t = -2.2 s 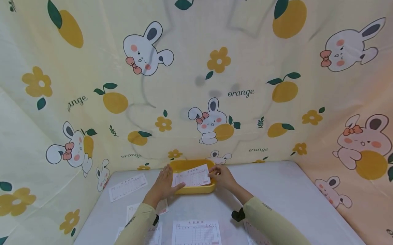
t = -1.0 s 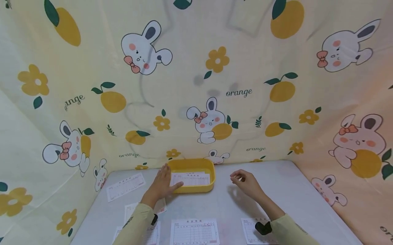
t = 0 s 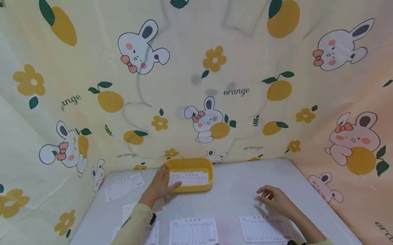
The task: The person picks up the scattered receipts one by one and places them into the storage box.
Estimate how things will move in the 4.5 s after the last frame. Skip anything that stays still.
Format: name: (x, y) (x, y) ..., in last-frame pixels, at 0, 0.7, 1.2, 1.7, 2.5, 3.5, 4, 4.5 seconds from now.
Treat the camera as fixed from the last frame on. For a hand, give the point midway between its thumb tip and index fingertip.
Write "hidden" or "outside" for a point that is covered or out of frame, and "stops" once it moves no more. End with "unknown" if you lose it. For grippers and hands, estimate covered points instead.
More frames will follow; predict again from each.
white paper receipt: (265, 229) (265, 229) (269, 229) (268, 229) (265, 222) (265, 218) (261, 206) (255, 194)
right hand: (260, 196) (274, 209) (276, 214) (277, 216) (274, 213) (276, 212) (269, 199) (265, 189)

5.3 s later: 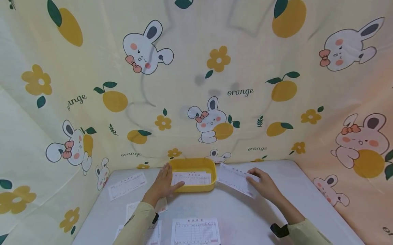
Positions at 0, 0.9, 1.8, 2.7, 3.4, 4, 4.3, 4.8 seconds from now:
white paper receipt: (237, 180) (222, 170) (201, 168) (194, 173) (193, 176) (195, 177) stops
right hand: (251, 176) (234, 166) (212, 163) (205, 168) (204, 172) (207, 170) (208, 172) (213, 176)

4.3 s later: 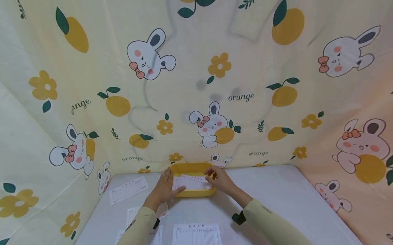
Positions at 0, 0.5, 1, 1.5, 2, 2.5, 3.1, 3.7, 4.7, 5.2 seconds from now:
white paper receipt: (196, 235) (196, 235) (196, 235) (196, 235) (196, 235) (196, 235) (197, 236) (197, 237) (199, 234) (203, 228)
right hand: (209, 176) (214, 180) (216, 189) (217, 204) (216, 216) (216, 224) (216, 226) (217, 228) (219, 227) (222, 222)

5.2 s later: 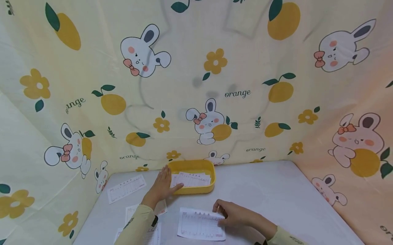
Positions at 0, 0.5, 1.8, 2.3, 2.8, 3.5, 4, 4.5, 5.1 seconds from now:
white paper receipt: (201, 225) (205, 219) (203, 169) (198, 169) (195, 171) (193, 175) (192, 177) (193, 178) (191, 180)
right hand: (220, 218) (222, 208) (220, 165) (214, 164) (211, 167) (208, 170) (207, 172) (206, 170) (208, 167)

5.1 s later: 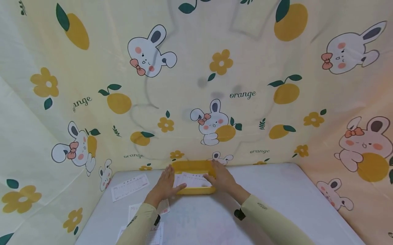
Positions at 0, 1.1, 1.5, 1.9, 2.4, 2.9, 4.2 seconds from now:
left hand: (183, 177) (181, 174) (171, 172) (154, 177) (133, 182) (122, 186) (119, 191)

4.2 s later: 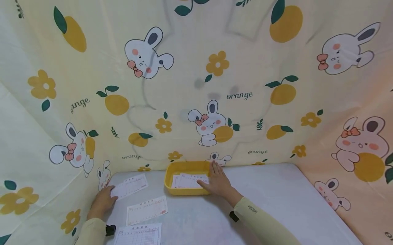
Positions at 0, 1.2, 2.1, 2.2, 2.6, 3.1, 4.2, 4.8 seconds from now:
white paper receipt: (130, 186) (133, 183) (141, 173) (143, 172) (150, 171) (160, 168) (181, 170) (187, 171)
left hand: (118, 192) (117, 185) (126, 175) (129, 174) (137, 171) (146, 170) (168, 168) (175, 169)

